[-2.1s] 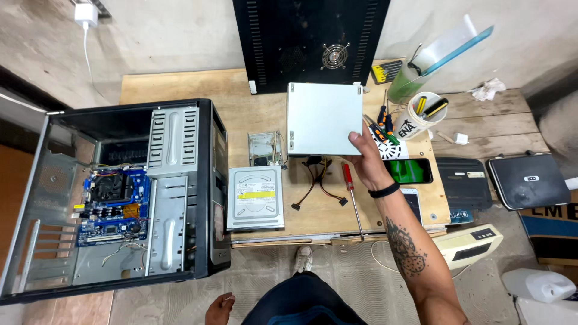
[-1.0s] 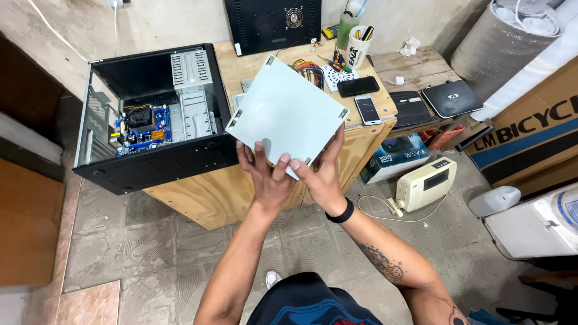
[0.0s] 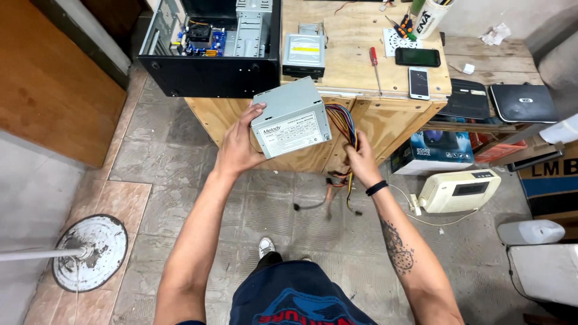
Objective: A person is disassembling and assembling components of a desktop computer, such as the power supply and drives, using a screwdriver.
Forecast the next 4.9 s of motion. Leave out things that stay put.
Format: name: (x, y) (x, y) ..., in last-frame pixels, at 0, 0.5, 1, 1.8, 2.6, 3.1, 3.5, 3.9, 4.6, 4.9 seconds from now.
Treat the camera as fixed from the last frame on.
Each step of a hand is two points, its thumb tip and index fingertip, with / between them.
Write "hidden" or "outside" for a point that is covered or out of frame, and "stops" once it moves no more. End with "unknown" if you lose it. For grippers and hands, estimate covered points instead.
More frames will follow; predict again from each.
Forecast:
grey power supply unit with cables: (290, 118) (250, 104) (208, 29) outside outside outside outside stops
open black computer case: (215, 41) (215, 41) (215, 41) (219, 17) (234, 34) (240, 40) (231, 32) (228, 29) stops
left hand: (278, 151)/(263, 110) (237, 136)/(232, 95) (199, 77)/(190, 44) (196, 75)/(196, 69) (176, 8)/(180, 11) (182, 23)/(189, 23) (177, 4)/(186, 16) (175, 1)/(177, 12) (201, 49)/(205, 40) (206, 41)/(212, 37)
right hand: (343, 145)/(346, 132) (286, 135)/(274, 84) (246, 73)/(253, 22) (226, 11)/outside (221, 17)/outside (224, 14)/outside (218, 13)/(216, 0) (222, 6)/outside (225, 37)/(220, 39) (228, 24)/(221, 21)

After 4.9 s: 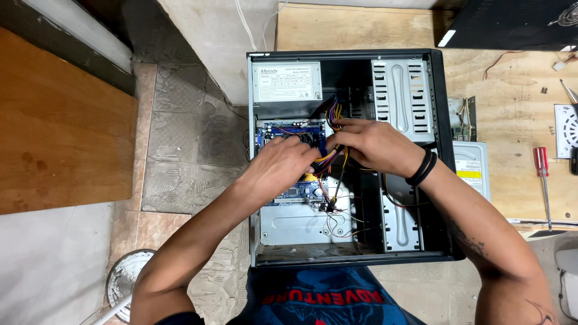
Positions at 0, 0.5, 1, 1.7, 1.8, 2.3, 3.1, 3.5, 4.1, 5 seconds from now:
open black computer case: (350, 158) (350, 158) (350, 158) (350, 158) (350, 158) (350, 158) (350, 158) (363, 157) stops
left hand: (311, 171)/(315, 156) (313, 157)/(310, 148) (315, 154)/(315, 142) (327, 166)/(333, 151) (324, 169)/(331, 155) (308, 164)/(319, 152) (240, 126)/(242, 117) (262, 158)/(264, 148) stops
right hand: (347, 148)/(338, 147) (367, 144)/(361, 148) (335, 167)/(334, 132) (345, 152)/(335, 146) (344, 155)/(337, 149) (331, 163)/(322, 147) (296, 152)/(295, 144) (280, 150)/(285, 144) (280, 149)/(283, 146) (276, 154)/(282, 148)

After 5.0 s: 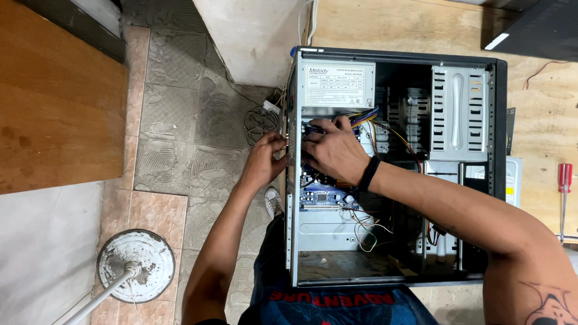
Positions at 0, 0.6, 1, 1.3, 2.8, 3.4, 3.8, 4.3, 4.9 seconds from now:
left hand: (287, 158)/(289, 143) (286, 159)/(290, 143) (287, 148)/(283, 132) (291, 145)/(284, 134) (282, 154)/(271, 130) (261, 159)/(254, 141) (283, 179)/(281, 159) (287, 183)/(283, 161) (287, 183)/(283, 161)
right hand: (303, 156)/(310, 150) (299, 158)/(307, 149) (311, 141)/(314, 137) (312, 136)/(318, 136) (306, 189)/(308, 185) (322, 189)/(321, 186) (313, 184)/(310, 183) (313, 183)/(311, 184) (317, 186)/(314, 185)

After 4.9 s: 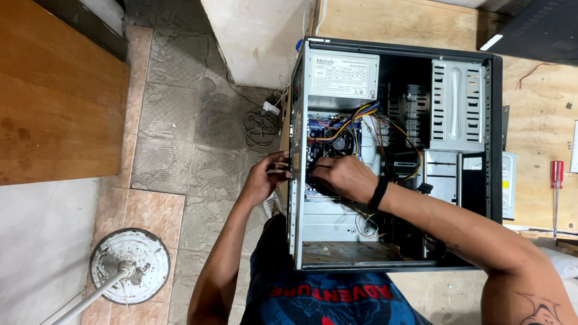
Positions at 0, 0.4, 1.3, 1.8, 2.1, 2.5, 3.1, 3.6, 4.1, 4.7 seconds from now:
left hand: (291, 175)/(287, 154) (291, 174)/(287, 154) (271, 166)/(267, 149) (338, 181)/(343, 167) (361, 202)/(389, 174) (343, 187)/(342, 189) (368, 194)/(364, 179) (389, 148)/(390, 151) (363, 137)/(368, 138) (325, 174)/(322, 175)
right hand: (320, 177)/(318, 176) (317, 175)/(319, 178) (375, 152)/(366, 153) (407, 198)/(405, 177) (405, 185)/(412, 177) (412, 179)/(417, 178) (417, 174)/(411, 173) (425, 159)/(424, 144) (399, 180)/(399, 167) (378, 184)/(374, 178)

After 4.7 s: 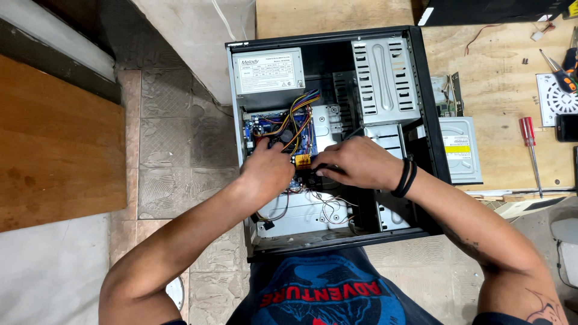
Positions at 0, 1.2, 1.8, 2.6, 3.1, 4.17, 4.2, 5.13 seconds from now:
open black computer case: (339, 142) (339, 142) (339, 142) (339, 142) (326, 147) (307, 139) (306, 139) (342, 115)
left hand: (282, 172)/(281, 174) (282, 165)/(286, 152) (210, 157)/(213, 150) (222, 113)/(225, 97) (230, 46)/(248, 44) (171, 164)/(182, 154) (172, 164)/(182, 154) (241, 212)/(233, 179)
right hand: (320, 172)/(317, 167) (309, 168)/(301, 148) (320, 145)/(315, 131) (348, 147)/(347, 140) (449, 226)/(463, 209) (435, 120)/(460, 96) (430, 130)/(452, 104) (447, 107)/(442, 90)

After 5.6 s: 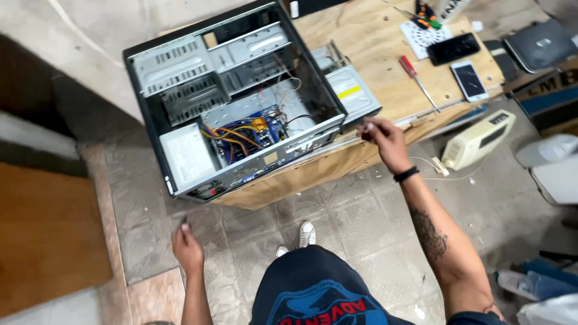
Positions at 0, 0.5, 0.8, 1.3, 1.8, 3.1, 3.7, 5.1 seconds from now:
red-handled screwdriver: (418, 81) (418, 81) (418, 81) (418, 81) (418, 81) (418, 81) (418, 81) (405, 85)
right hand: (367, 127)/(361, 121) (379, 323)/(369, 319) (383, 297)/(375, 293) (437, 246)/(428, 245) (455, 165)/(447, 165) (410, 32)/(407, 35) (414, 30)/(413, 32) (407, 75)/(402, 75)

